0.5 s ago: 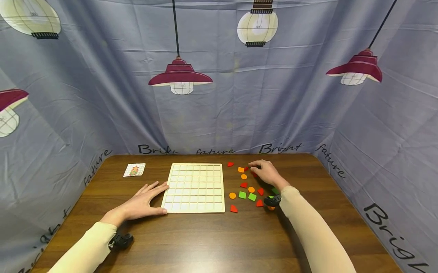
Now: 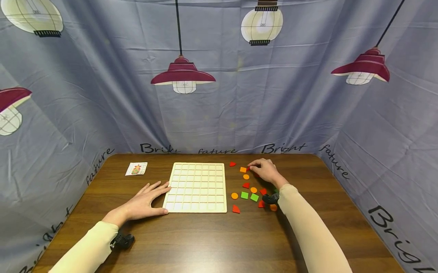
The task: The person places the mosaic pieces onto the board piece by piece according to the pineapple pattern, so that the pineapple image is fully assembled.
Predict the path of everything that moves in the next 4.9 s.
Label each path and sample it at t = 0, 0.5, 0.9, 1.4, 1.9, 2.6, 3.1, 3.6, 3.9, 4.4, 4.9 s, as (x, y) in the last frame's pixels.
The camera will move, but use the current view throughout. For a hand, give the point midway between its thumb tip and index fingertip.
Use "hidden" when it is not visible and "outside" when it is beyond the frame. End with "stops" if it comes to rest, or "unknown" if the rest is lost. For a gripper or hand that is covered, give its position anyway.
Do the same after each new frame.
red triangle mosaic piece: (248, 168) (249, 169) (249, 169) (249, 169) (249, 169) (248, 169) (248, 167) (218, 168) (204, 173) (198, 175) (198, 175)
right hand: (254, 167) (255, 167) (256, 169) (255, 170) (255, 170) (255, 170) (254, 168) (224, 169) (210, 174) (203, 175) (202, 175)

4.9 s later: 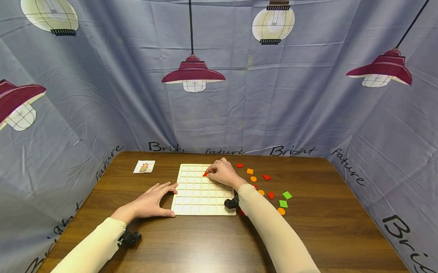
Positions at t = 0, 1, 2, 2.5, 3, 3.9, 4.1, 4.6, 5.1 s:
orange square mosaic piece: (250, 171) hidden (250, 171) (250, 171) (250, 172) (250, 171) (250, 171) (245, 170) (219, 175)
right hand: (210, 175) (226, 169) (258, 171) (257, 172) (256, 172) (257, 173) (257, 173) (252, 171) (225, 176)

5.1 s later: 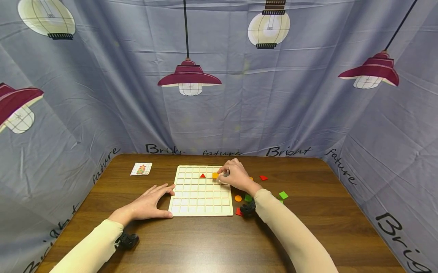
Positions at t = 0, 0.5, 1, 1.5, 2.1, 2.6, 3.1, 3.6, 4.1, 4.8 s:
orange square mosaic piece: (216, 176) (204, 180) stops
right hand: (222, 177) (210, 181) (209, 181) (208, 182) (213, 178) (244, 168) (270, 174) (275, 178) (268, 178) (266, 179)

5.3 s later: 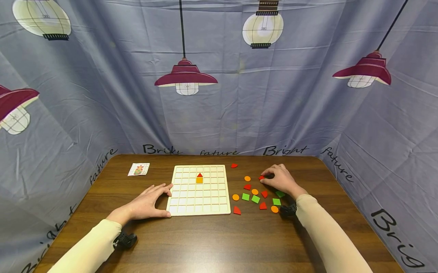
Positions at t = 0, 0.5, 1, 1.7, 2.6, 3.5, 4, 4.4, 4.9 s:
red quarter-circle mosaic piece: (262, 177) (263, 178) (263, 178) (257, 175) (207, 179) stops
right hand: (266, 179) (268, 180) (268, 179) (261, 177) (211, 181) (211, 181) (220, 173) (236, 169) (240, 167)

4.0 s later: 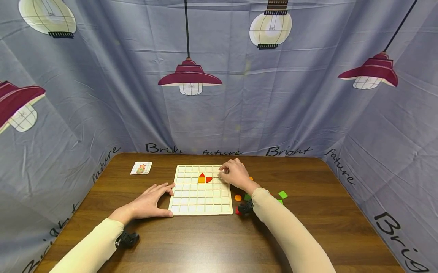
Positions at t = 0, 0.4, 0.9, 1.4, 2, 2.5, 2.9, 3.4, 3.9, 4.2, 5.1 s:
red quarter-circle mosaic piece: (237, 166) (237, 166) (236, 167) (237, 168) (239, 173) (240, 176) (239, 176) (239, 176) (220, 173) (200, 176) (194, 179)
right hand: (223, 174) (239, 169) (242, 168) (240, 169) (243, 174) (245, 177) (245, 177) (245, 178) (226, 175) (206, 179) (199, 181)

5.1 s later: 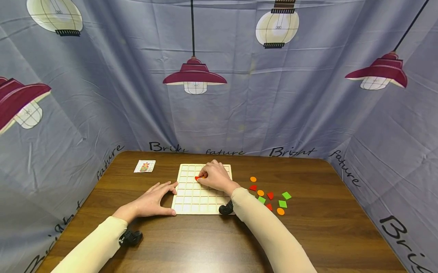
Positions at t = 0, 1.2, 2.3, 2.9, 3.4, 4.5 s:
orange circle mosaic piece: (253, 179) (253, 179) (254, 180) (253, 179) (230, 180) (205, 186)
right hand: (202, 180) (259, 169) (258, 180) (258, 181) (234, 181) (210, 187)

